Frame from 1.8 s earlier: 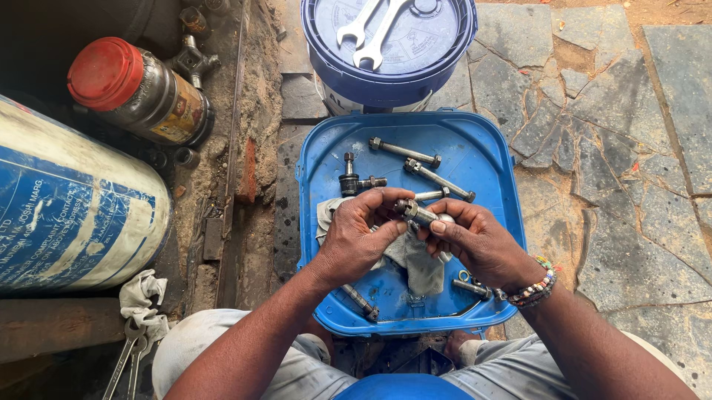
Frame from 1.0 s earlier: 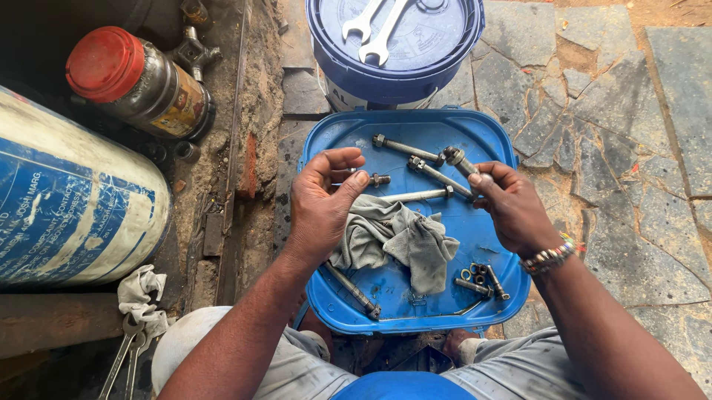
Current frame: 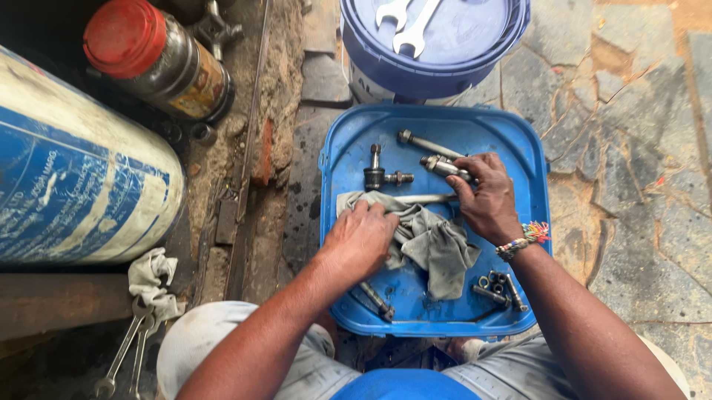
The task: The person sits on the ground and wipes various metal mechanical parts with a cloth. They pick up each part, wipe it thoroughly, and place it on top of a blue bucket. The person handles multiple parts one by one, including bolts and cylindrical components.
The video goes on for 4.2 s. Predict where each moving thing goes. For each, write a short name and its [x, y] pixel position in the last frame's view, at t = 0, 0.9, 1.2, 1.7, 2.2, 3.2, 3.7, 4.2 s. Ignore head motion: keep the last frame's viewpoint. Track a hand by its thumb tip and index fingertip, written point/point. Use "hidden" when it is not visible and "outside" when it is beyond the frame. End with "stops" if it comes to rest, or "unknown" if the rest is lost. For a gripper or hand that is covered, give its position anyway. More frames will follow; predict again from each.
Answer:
short ball stud with castle nut: [447, 169] [400, 28] [411, 21] stops
steel bolt with nut: [434, 147] [434, 147] [434, 147] [421, 148] [457, 40] [426, 26] stops
steel bolt with castle nut: [462, 181] [462, 181] [462, 181] [462, 181] [462, 181] [464, 170] [444, 42] [441, 23]
left hand: [381, 243]/[387, 227] [385, 249]/[386, 234] [382, 252]/[385, 234] [385, 249]/[388, 230] [388, 247]/[388, 232] [386, 248]/[388, 232] [392, 260]/[388, 229] [388, 244]/[389, 226]
right hand: [450, 179]/[456, 165] [421, 24]/[405, 16] [457, 14]/outside [426, 155]/[424, 142] [476, 28]/[467, 36] [472, 180]/[460, 165] [456, 30]/[446, 40] [431, 192]/[426, 179]

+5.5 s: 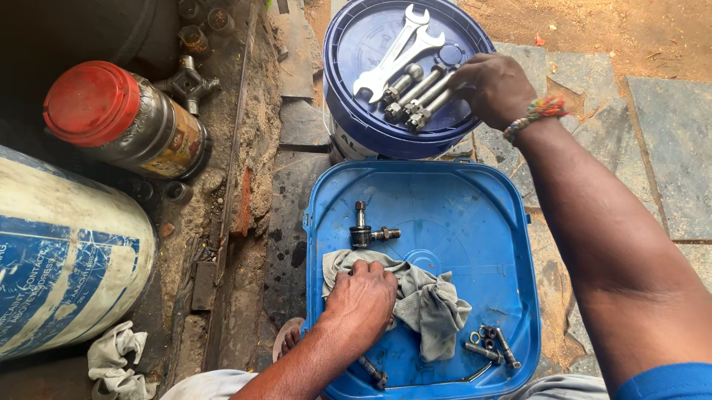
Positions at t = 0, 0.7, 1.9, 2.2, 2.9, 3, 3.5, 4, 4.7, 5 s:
long shiny bolt with castle nut: [443, 98] [452, 72] stops
L-shaped ball joint: [365, 233] [365, 233] hidden hidden [470, 162] [498, 123] [469, 72] [498, 87] [602, 139] [602, 139]
dark greasy bolt with nut: [367, 366] [367, 366] [367, 366] [367, 366] [367, 366] [367, 366] [367, 366] [367, 366] [522, 300] [522, 299]
grey-green wiping cloth: [409, 296] [411, 296] [398, 295] [361, 276] [329, 237] [342, 240] [370, 237] [336, 237] [427, 275] [441, 266]
left hand: [381, 314]/[377, 287] [382, 311]/[378, 285] [375, 256]/[381, 245] [326, 242]/[329, 227] [285, 197]/[290, 184] [308, 202]/[313, 192] [357, 211]/[362, 206] [280, 192]/[283, 181] [406, 253]/[417, 223] [433, 238]/[408, 215]
right hand: [453, 86]/[450, 87] [415, 124]/[461, 67] [437, 284]/[426, 253] [404, 251]/[398, 231] [496, 169]/[468, 178] [523, 135]/[498, 141] [470, 82]/[476, 84] [391, 325]/[393, 315] [503, 261]/[474, 265] [442, 297]/[435, 279]

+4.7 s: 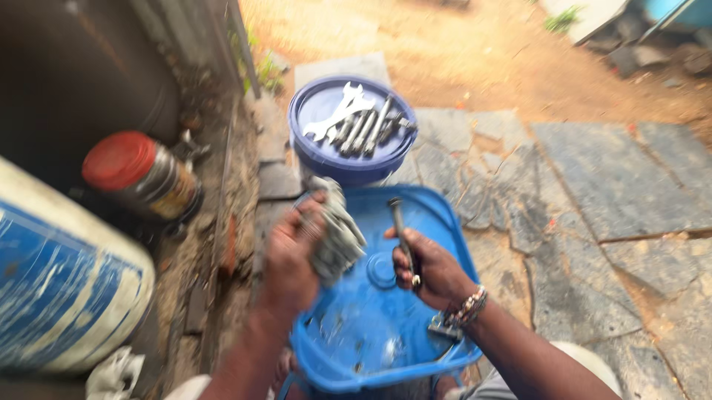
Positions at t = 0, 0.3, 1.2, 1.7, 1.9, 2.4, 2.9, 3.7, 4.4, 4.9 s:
dark greasy bolt with nut: [405, 243] [403, 243] [398, 240] [377, 264] [370, 259] [364, 270] [368, 272] [369, 238] [353, 248] [351, 246]
grey-green wiping cloth: [335, 233] [366, 251] [358, 244] [356, 249] [351, 252] [348, 273] [344, 287] [371, 267] [364, 273] [370, 271]
left hand: [320, 222]/[328, 205] [356, 230]/[340, 220] [331, 222]/[340, 206] [346, 224]/[344, 208] [321, 212]/[345, 207] [351, 231]/[354, 223] [352, 225]/[362, 232] [367, 236]/[372, 219] [355, 240]/[347, 218] [351, 237]/[349, 221]
right hand: [406, 234]/[387, 243] [369, 273]/[362, 260] [413, 239]/[396, 260] [374, 255]/[367, 272] [372, 258]/[365, 273] [368, 284]/[366, 282] [368, 279]/[369, 279] [380, 253]/[374, 253] [368, 268]/[362, 275] [393, 246]/[387, 228]

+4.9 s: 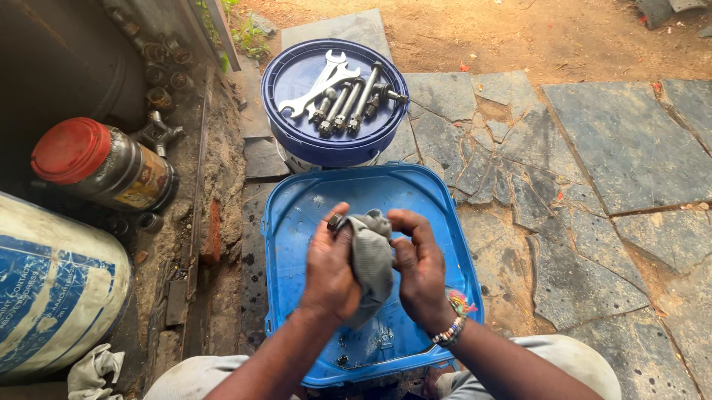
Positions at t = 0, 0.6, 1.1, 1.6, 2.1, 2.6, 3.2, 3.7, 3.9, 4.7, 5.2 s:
dark greasy bolt with nut: [347, 236] [350, 205] [375, 278] [376, 249] [372, 255] [369, 261] [361, 287] [361, 266] [361, 270] [357, 268] [345, 256]
grey-green wiping cloth: [369, 261] [358, 272] [351, 261] [341, 274] [366, 249] [357, 262] [344, 265] [343, 265] [342, 263] [341, 262] [329, 262]
left hand: [348, 226]/[347, 207] [358, 230]/[349, 203] [371, 288]/[376, 259] [324, 209]/[334, 209] [353, 229]/[337, 199] [352, 251]/[355, 222] [325, 238]/[323, 205] [321, 238]/[316, 207] [320, 239]/[319, 206] [310, 234]/[313, 203] [296, 231]/[300, 198]
right hand: [392, 238]/[386, 217] [339, 305]/[363, 238] [379, 278]/[376, 291] [390, 259]/[388, 243] [365, 261]/[371, 294] [379, 252]/[375, 279] [363, 283]/[357, 304] [355, 277]/[369, 272] [374, 264]/[365, 290] [378, 266]/[361, 285] [362, 293]/[355, 280]

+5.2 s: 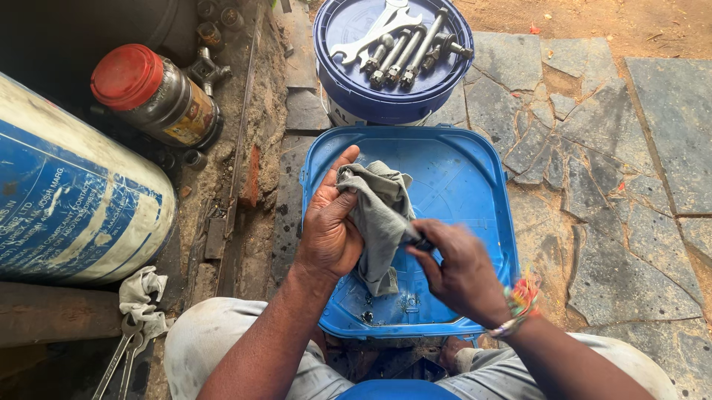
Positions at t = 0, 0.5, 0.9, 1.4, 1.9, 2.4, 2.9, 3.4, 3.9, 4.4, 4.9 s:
dark greasy bolt with nut: [395, 217] [388, 211] [431, 210] [423, 241] [410, 231] [397, 221] [388, 222] [395, 218] [433, 219] [393, 231] [416, 228]
grey-green wiping cloth: [378, 220] [384, 222] [406, 255] [393, 249] [395, 227] [390, 235] [386, 235] [417, 237] [403, 240] [358, 224] [392, 223]
left hand: [350, 184]/[356, 152] [365, 192]/[369, 160] [437, 252]/[445, 231] [404, 247]/[410, 212] [397, 217]/[382, 181] [380, 205]/[376, 168] [373, 200]/[367, 165] [412, 226]/[413, 198] [423, 256]/[419, 250] [325, 172]/[334, 162] [385, 208]/[378, 166]
right hand: [408, 256]/[401, 242] [406, 258]/[414, 235] [424, 264]/[442, 187] [420, 252]/[436, 249] [426, 240]/[423, 228] [409, 251]/[405, 249] [406, 244]/[399, 253] [447, 216]/[438, 213] [436, 205]/[443, 175] [407, 248]/[395, 253] [404, 249]/[414, 247]

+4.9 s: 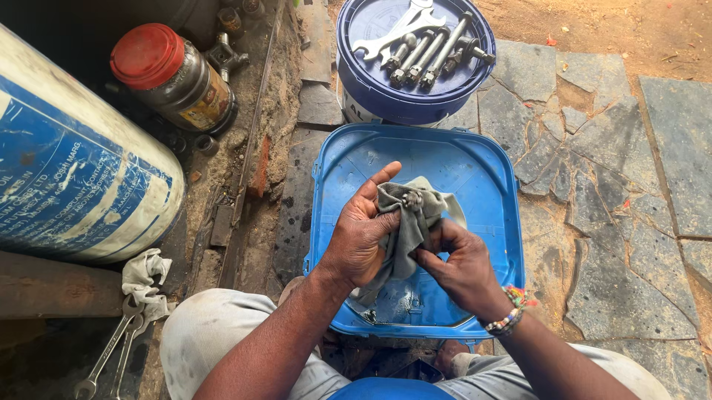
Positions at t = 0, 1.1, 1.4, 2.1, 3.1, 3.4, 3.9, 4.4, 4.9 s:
dark greasy bolt with nut: [428, 230] [429, 251] [440, 225] [425, 236] [402, 268] [407, 262] [403, 257] stops
grey-green wiping cloth: [407, 223] [408, 227] [405, 229] [373, 235] stops
left hand: [402, 207]/[397, 166] [406, 211]/[408, 175] [411, 212]/[402, 171] [403, 207]/[423, 198] [387, 195]/[413, 208] [392, 192]/[418, 207] [394, 190]/[419, 204] [391, 188]/[414, 205] [396, 192]/[415, 206]
right hand: [415, 250]/[425, 249] [428, 240]/[423, 258] [439, 233]/[437, 226] [433, 238]/[416, 261] [414, 266]/[395, 294] [414, 256]/[397, 275] [417, 264]/[398, 266] [402, 266]/[399, 258] [397, 269]/[397, 267]

